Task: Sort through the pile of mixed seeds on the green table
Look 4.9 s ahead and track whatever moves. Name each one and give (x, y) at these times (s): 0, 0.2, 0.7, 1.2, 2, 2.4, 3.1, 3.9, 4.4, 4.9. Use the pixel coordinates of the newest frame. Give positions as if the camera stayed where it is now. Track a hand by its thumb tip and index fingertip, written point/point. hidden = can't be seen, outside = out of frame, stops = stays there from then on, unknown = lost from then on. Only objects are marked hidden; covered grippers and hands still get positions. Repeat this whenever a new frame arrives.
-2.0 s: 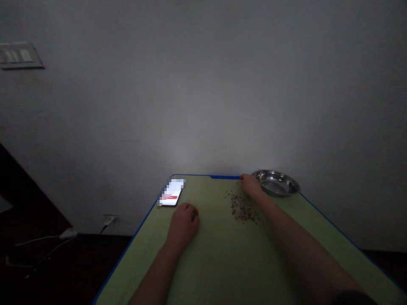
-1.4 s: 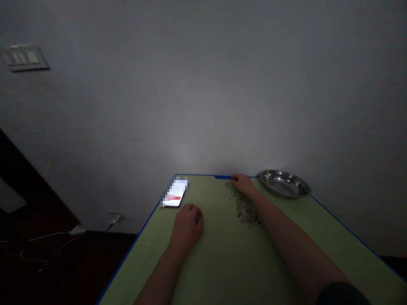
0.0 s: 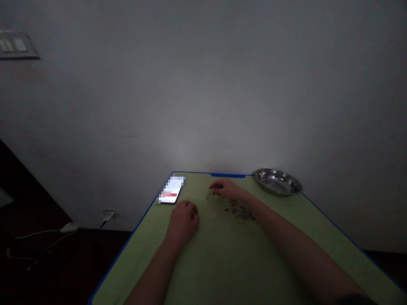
clear plastic scraper card: (213, 194) (223, 187) (241, 197) (243, 204) (231, 204) (242, 195) (244, 211) (273, 230) (279, 243) (278, 249)
pile of mixed seeds: (240, 210) (240, 210) (245, 208) (246, 209) (242, 215) (245, 210) (243, 212) (243, 218) stops
right hand: (213, 193)/(210, 191) (223, 185)/(220, 183) (242, 194)/(237, 194) (242, 200)/(236, 200) (229, 198)/(224, 196) (243, 192)/(238, 189) (242, 206)/(236, 207) (272, 223)/(263, 221) (274, 231)/(265, 230) (273, 234)/(263, 233)

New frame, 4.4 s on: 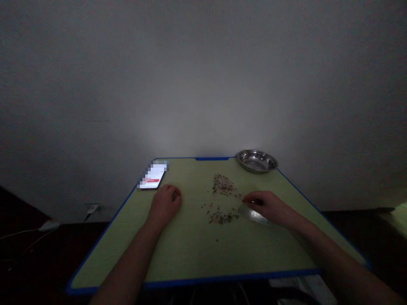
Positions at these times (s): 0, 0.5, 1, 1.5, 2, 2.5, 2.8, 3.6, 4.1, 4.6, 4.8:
clear plastic scraper card: (253, 213) (252, 218) (249, 225) (252, 234) (242, 229) (248, 238) (245, 241) (244, 230) (244, 234) (227, 238) (227, 244)
right hand: (250, 204)/(242, 204) (248, 207)/(240, 207) (247, 217)/(239, 216) (245, 221)/(239, 221) (237, 217)/(231, 217) (241, 225)/(234, 226) (239, 225)/(232, 227) (239, 217)/(232, 216) (239, 220)/(232, 219) (224, 227)/(217, 228) (221, 233)/(214, 236)

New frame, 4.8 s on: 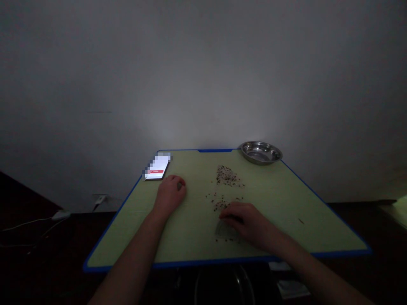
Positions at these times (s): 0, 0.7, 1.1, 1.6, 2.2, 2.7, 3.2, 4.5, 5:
clear plastic scraper card: (230, 230) (229, 246) (229, 247) (238, 227) (226, 223) (232, 198) (233, 196) (257, 214) (250, 229)
right hand: (224, 220)/(218, 222) (222, 233)/(217, 236) (222, 236)/(216, 239) (233, 217)/(228, 218) (226, 215)/(216, 216) (231, 191)/(226, 191) (234, 190)/(229, 192) (252, 205)/(248, 208) (245, 218)/(239, 220)

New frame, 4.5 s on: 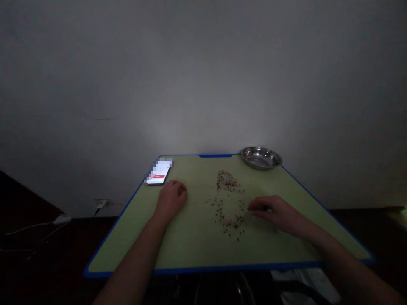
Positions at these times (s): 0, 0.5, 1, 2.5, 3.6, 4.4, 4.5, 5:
clear plastic scraper card: (258, 220) (251, 236) (251, 227) (240, 226) (239, 242) (228, 254) (228, 255) (243, 224)
right hand: (253, 211)/(248, 214) (245, 224)/(240, 227) (247, 217)/(241, 218) (236, 216)/(231, 218) (234, 227)/(227, 227) (222, 242)/(217, 243) (222, 242)/(217, 243) (240, 215)/(234, 211)

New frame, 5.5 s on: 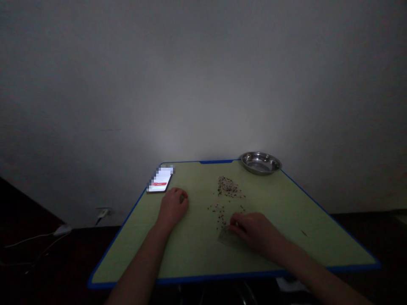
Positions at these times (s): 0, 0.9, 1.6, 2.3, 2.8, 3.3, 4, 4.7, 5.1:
clear plastic scraper card: (233, 237) (228, 183) (209, 203) (229, 198) (233, 221) (231, 216) (232, 209) (228, 212) (228, 219)
right hand: (232, 227)/(233, 228) (226, 178)/(231, 179) (212, 203)/(210, 204) (234, 200)/(229, 201) (230, 214)/(228, 214) (229, 212)/(227, 213) (231, 203)/(229, 205) (226, 205)/(225, 208) (226, 209)/(224, 210)

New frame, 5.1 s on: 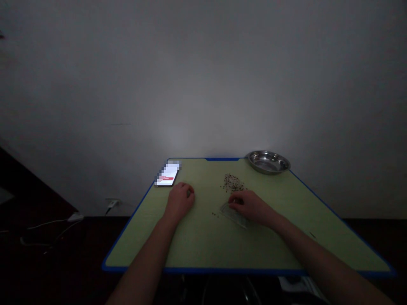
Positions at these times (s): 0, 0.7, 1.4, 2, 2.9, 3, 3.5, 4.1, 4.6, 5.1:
clear plastic scraper card: (233, 215) (234, 218) (230, 210) (212, 210) (234, 251) (233, 256) (235, 259) (253, 196) (281, 195) (270, 190)
right hand: (232, 205)/(230, 206) (232, 210)/(230, 211) (229, 202)/(228, 204) (210, 204)/(208, 204) (224, 242)/(222, 243) (226, 246)/(224, 246) (229, 251)/(227, 253) (253, 196)/(256, 203) (286, 178)/(274, 189) (270, 186)/(270, 178)

